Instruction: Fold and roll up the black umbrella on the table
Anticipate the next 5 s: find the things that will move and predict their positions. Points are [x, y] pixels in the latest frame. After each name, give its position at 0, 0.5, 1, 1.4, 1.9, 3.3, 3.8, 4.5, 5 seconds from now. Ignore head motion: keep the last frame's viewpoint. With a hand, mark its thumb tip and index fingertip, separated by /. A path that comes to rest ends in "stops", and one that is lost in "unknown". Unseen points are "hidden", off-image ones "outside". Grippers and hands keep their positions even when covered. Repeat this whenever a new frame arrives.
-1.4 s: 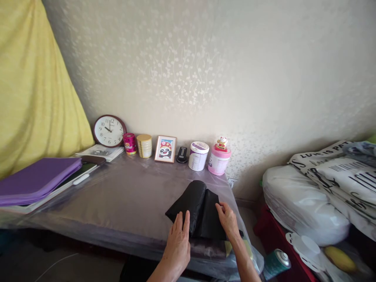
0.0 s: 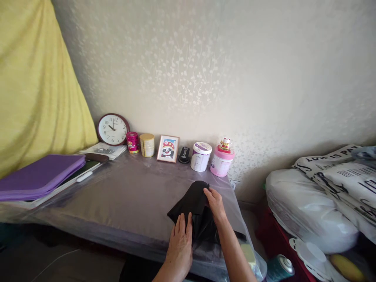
black folding umbrella: [196, 212] [194, 213] [193, 211] [193, 209] [196, 212] [209, 218] [199, 212] [202, 214] [201, 214]
left hand: [183, 247]/[189, 217] [182, 245]/[186, 219] [188, 241]/[197, 217] [182, 247]/[192, 217] [178, 246]/[188, 214] [182, 235]/[183, 228] [186, 237]/[183, 212] stops
right hand: [204, 188]/[202, 188] [191, 189]/[192, 187] [190, 193]/[187, 193] [193, 202]/[187, 200] [205, 188]/[202, 184] unknown

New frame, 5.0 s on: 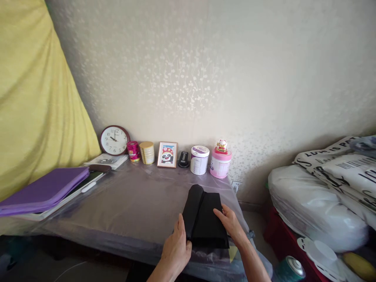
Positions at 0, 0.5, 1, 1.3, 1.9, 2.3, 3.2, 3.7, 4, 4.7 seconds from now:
black folding umbrella: [200, 216] [197, 217] [196, 218] [194, 217] [194, 217] [195, 216] [198, 217] [197, 217] [195, 217] [193, 219]
left hand: [185, 241]/[180, 215] [185, 244]/[182, 217] [182, 237]/[180, 222] [191, 238]/[197, 223] [183, 248]/[191, 218] [182, 251]/[190, 217] [182, 247]/[191, 217] [182, 249]/[189, 216] [179, 249]/[187, 219] [182, 239]/[182, 226]
right hand: [214, 208]/[213, 209] [191, 194]/[191, 191] [186, 199]/[189, 193] [184, 198]/[181, 200] [188, 201]/[183, 202] [191, 187]/[188, 188] [219, 209]/[218, 209] [210, 206]/[209, 208] [197, 195]/[194, 194] [186, 199]/[187, 195]

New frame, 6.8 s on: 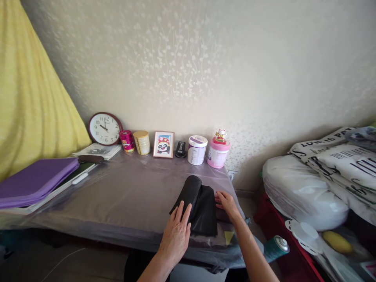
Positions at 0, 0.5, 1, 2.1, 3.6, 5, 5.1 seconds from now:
left hand: [187, 223]/[191, 205] [188, 223]/[190, 205] [181, 233]/[187, 203] [181, 233]/[184, 207] [181, 234]/[183, 207] [180, 235]/[183, 213] [179, 234]/[182, 214]
right hand: [217, 192]/[214, 193] [212, 192]/[210, 196] [209, 194]/[209, 200] [213, 190]/[215, 199] [213, 196]/[216, 206] [187, 183]/[190, 181] [186, 184]/[189, 182]

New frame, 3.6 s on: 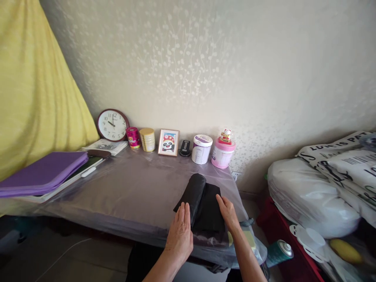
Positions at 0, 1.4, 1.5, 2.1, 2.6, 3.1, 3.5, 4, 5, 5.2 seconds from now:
black folding umbrella: [200, 204] [193, 204] [194, 204] [194, 204] [195, 202] [195, 198] [198, 203] [195, 201] [198, 203] [197, 202]
right hand: [217, 196]/[220, 207] [191, 182]/[194, 180] [190, 182]/[194, 181] [188, 184]/[187, 185] [188, 184]/[184, 186] [191, 198]/[185, 195] [194, 177]/[190, 177] [190, 186]/[186, 187] [217, 191]/[213, 194] [217, 188]/[213, 195]

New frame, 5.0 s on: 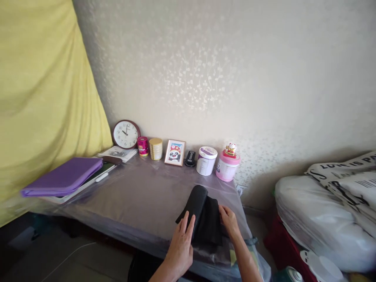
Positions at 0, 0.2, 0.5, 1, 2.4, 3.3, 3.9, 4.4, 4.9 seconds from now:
black folding umbrella: [200, 216] [200, 215] [200, 215] [199, 215] [199, 214] [195, 215] stops
left hand: [185, 247]/[194, 217] [185, 246]/[194, 216] [185, 245]/[193, 216] [184, 243]/[191, 214] [184, 244]/[191, 215] [184, 249]/[191, 223] [183, 241]/[181, 216] [181, 243]/[185, 218] [182, 245]/[182, 218]
right hand: [219, 206]/[216, 208] [219, 202]/[215, 208] [217, 204]/[214, 209] [218, 204]/[216, 209] [216, 199]/[214, 208] [197, 187]/[198, 188] [189, 193]/[189, 189] [188, 208]/[182, 207] [191, 197]/[186, 196]

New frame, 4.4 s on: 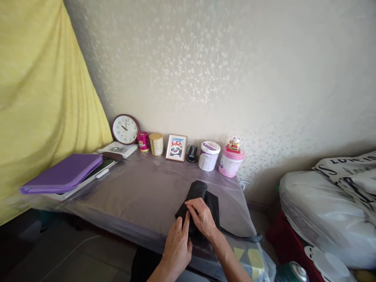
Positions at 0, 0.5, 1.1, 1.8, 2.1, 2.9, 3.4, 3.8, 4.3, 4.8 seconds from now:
left hand: [184, 240]/[187, 215] [184, 242]/[184, 215] [186, 240]/[184, 213] [186, 236]/[184, 214] [185, 236]/[184, 214] [185, 235]/[184, 214] [184, 235]/[184, 214] [184, 235]/[183, 214] [184, 235]/[179, 209] [184, 236]/[185, 213]
right hand: [190, 206]/[184, 204] [194, 194]/[189, 192] [208, 183]/[205, 183] [222, 206]/[220, 204] [220, 201]/[216, 205] [204, 192]/[205, 190] [197, 190]/[200, 188] [193, 191]/[195, 188] [190, 196]/[186, 195] [190, 209]/[185, 206]

